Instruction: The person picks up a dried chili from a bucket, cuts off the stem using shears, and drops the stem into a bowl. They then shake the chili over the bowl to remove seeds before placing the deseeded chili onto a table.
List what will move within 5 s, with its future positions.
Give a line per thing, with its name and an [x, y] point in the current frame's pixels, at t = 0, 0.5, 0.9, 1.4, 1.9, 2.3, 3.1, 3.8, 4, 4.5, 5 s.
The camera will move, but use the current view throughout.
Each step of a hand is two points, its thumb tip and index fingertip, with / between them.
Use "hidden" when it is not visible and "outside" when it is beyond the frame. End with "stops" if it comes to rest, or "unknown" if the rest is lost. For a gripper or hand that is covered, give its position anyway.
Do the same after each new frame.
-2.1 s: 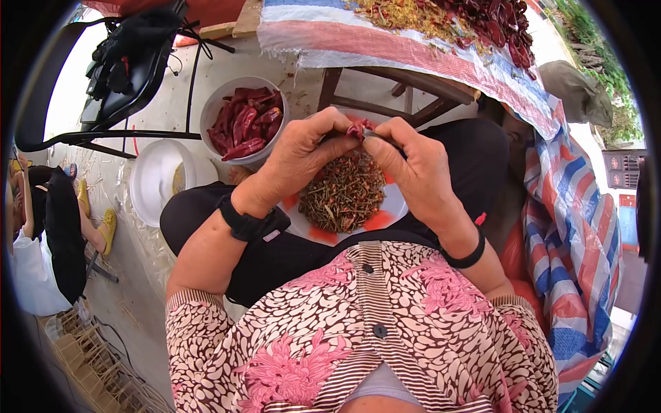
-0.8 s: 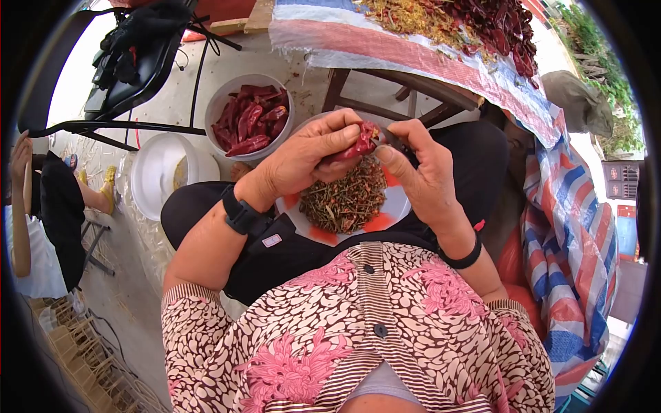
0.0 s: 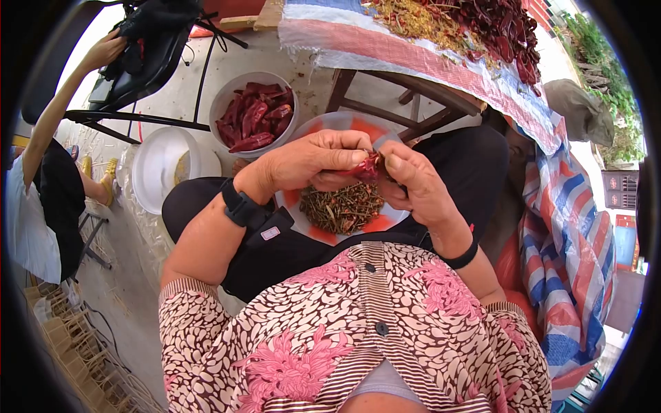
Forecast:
small shears with blue handle: [386, 170] [390, 192] [406, 169] [419, 150] [473, 51] [479, 47] [392, 110] [425, 115] [405, 135] [400, 131] [397, 128]
dark red dried chili: [364, 167] [355, 190] [313, 133] hidden hidden hidden hidden hidden hidden hidden hidden
small red dried chili: hidden hidden hidden hidden hidden [452, 45] [361, 111] [364, 114] [357, 102] [360, 106] [358, 109]
left hand: [362, 157]/[363, 167] [352, 174]/[354, 187] [314, 127]/[314, 134] [263, 111]/[263, 87] [310, 112]/[318, 103] [362, 101]/[367, 74] [363, 103]/[378, 99] [364, 114]/[374, 107] [355, 108]/[364, 95] [358, 112]/[361, 99] [360, 117]/[359, 101]
right hand: [392, 155]/[378, 171] [404, 174]/[376, 198] [371, 186]/[369, 189] [412, 158]/[418, 143] [473, 60]/[479, 52] [464, 54]/[460, 54] [374, 107]/[378, 93] [405, 104]/[401, 103] [387, 138]/[395, 128] [382, 140]/[392, 117] [385, 138]/[392, 116]

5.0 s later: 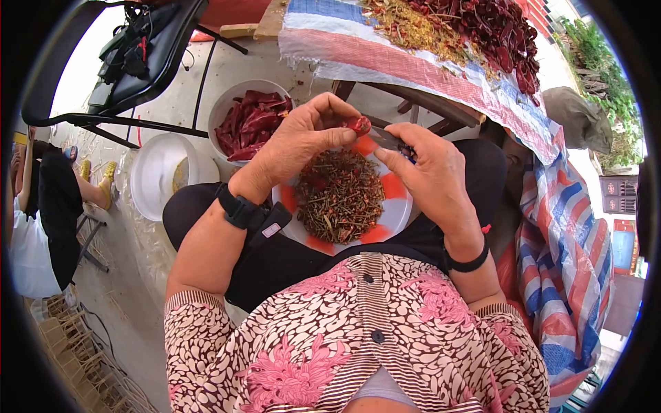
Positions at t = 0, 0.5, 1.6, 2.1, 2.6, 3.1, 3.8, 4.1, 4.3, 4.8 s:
small shears with blue handle: [396, 146] [392, 146] [403, 152] [394, 155] [395, 166] [396, 165] [389, 178] [394, 182] [384, 198] [379, 204]
small red dried chili: [357, 126] [357, 130] [363, 142] [365, 152] [367, 168] [367, 171] [365, 179] [369, 180] [368, 192] [360, 196]
left hand: [360, 134]/[359, 118] [360, 137]/[358, 124] [358, 140]/[360, 140] [362, 148]/[363, 151] [364, 160]/[367, 167] [362, 163]/[364, 168] [369, 167]/[367, 177] [369, 184]/[372, 184] [365, 196]/[369, 201] [355, 199]/[356, 201]
right hand: [384, 155]/[391, 133] [383, 155]/[390, 135] [387, 164]/[391, 145] [383, 164]/[389, 143] [386, 176]/[388, 155] [382, 178]/[382, 157] [382, 193]/[383, 170] [381, 196]/[381, 174] [385, 209]/[374, 205] [386, 213]/[366, 210]

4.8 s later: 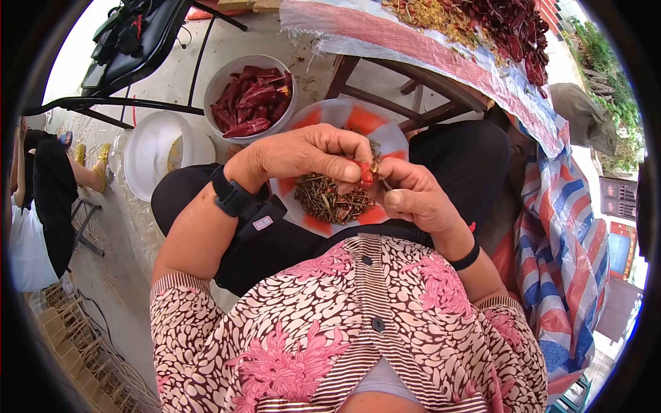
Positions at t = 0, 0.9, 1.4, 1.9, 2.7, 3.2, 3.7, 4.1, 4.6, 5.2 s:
small shears with blue handle: [384, 184] [371, 196] [421, 148] [528, 59] [519, 52] [435, 58] [414, 62] [430, 54] [444, 54] [405, 74]
small red dried chili: [365, 174] [334, 157] hidden hidden hidden hidden hidden hidden hidden hidden
red dried chili: hidden hidden hidden hidden [509, 28] [375, 53] [376, 54] [390, 59] [382, 60] [367, 66]
left hand: [359, 177]/[360, 180] [326, 164]/[330, 155] [262, 103]/[267, 82] [294, 116]/[284, 100] [374, 84]/[378, 82] [379, 58]/[383, 54] [387, 61]/[389, 60] [396, 60]/[397, 65] [382, 64]/[385, 64] [370, 71]/[368, 71]
right hand: [392, 195]/[370, 191] [364, 211]/[366, 197] [413, 159]/[420, 137] [524, 57]/[528, 53] [511, 35]/[512, 34] [408, 55]/[402, 53] [390, 57]/[394, 49] [416, 44]/[410, 48] [436, 51]/[428, 54] [387, 79]/[388, 58]

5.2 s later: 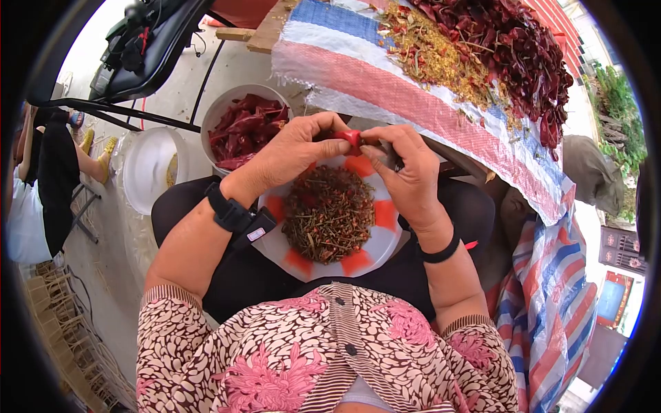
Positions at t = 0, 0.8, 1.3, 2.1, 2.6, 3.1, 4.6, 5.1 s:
small shears with blue handle: [388, 155] [408, 159] [373, 187] [521, 171] [571, 167] [452, 206] [398, 225] [394, 263]
red dried chili: [348, 139] [338, 158] [252, 114] hidden hidden hidden hidden hidden
long red dried chili: hidden hidden hidden [546, 134] [559, 118] [399, 181] [357, 225] [289, 125]
left hand: [349, 148]/[350, 144] [335, 162]/[340, 160] [249, 121]/[248, 95] [279, 143]/[272, 130] [344, 140]/[348, 132] [388, 191]/[410, 166] [353, 226]/[348, 232] [288, 132]/[283, 128]
right hand: [368, 157]/[371, 135] [382, 170]/[381, 165] [362, 205]/[360, 193] [543, 150]/[541, 146] [561, 154]/[558, 147] [421, 200]/[419, 176] [393, 210]/[389, 216] [364, 247]/[373, 239]

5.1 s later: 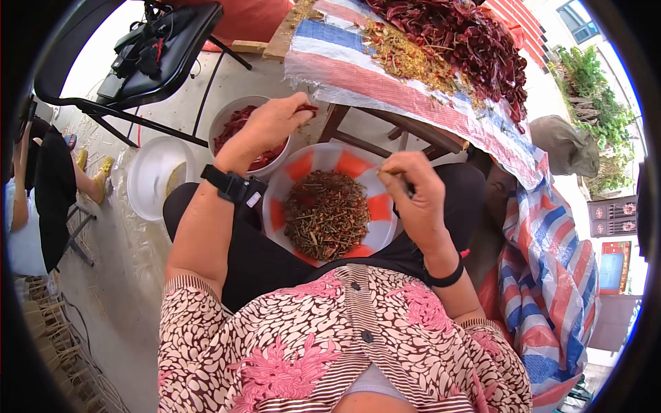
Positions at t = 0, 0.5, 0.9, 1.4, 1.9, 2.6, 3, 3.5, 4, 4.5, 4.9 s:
small shears with blue handle: [408, 187] [367, 202] [503, 134] hidden hidden hidden [384, 120] [389, 123] [364, 142] [391, 133] [389, 134]
slim red dried chili: hidden hidden hidden [515, 118] [511, 110] [469, 64] [360, 115] [364, 148] [342, 142] [351, 134] [355, 132]
left hand: [307, 113]/[301, 112] [250, 131]/[249, 118] [297, 175]/[303, 163] [322, 173]/[326, 162] [321, 171]/[322, 165] [319, 163]/[323, 159] [359, 88]/[386, 114] [361, 104]/[381, 112] [352, 112]/[359, 120] [363, 137]/[364, 119] [361, 135]/[364, 136]
right hand: [382, 179]/[389, 170] [359, 205]/[360, 194] [498, 130]/[499, 125] [523, 124]/[527, 122] [508, 116]/[514, 119] [463, 75]/[470, 67] [388, 127]/[375, 103] [374, 117]/[367, 112] [354, 129]/[353, 118] [368, 125]/[367, 121] [370, 123]/[368, 123]

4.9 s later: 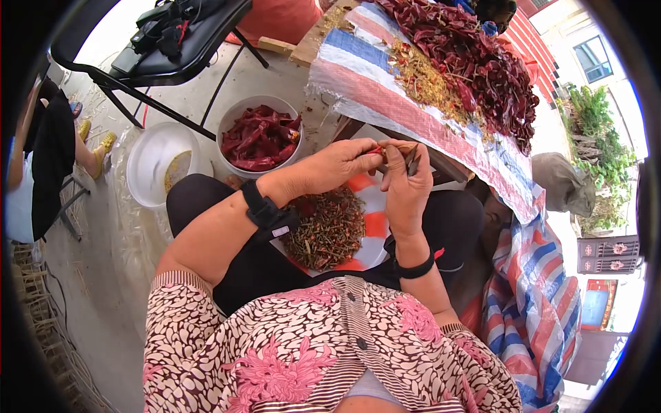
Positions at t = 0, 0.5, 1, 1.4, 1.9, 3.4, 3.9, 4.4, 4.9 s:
small shears with blue handle: [409, 161] [400, 168] [393, 179] [404, 171] [350, 194] [421, 154] [409, 163] [399, 169] [397, 172]
slim red dried chili: [375, 153] [377, 161] [366, 154] [316, 127] [273, 107] hidden hidden hidden hidden
plump red dried chili: hidden hidden hidden hidden hidden [382, 140] [370, 144] [358, 161] [362, 164]
left hand: [382, 159]/[383, 159] [382, 168]/[377, 180] [369, 155]/[362, 166] [348, 143]/[341, 154] [268, 116]/[266, 108] [373, 151]/[389, 115] [376, 152]/[382, 143] [367, 142]/[376, 150] [374, 142]/[369, 158]
right hand: [393, 148]/[391, 147] [398, 153]/[389, 153] [379, 162]/[381, 158] [399, 151]/[391, 152] [346, 202]/[354, 190] [406, 152]/[406, 149] [395, 146]/[391, 140] [378, 154]/[380, 145] [400, 150]/[390, 154]

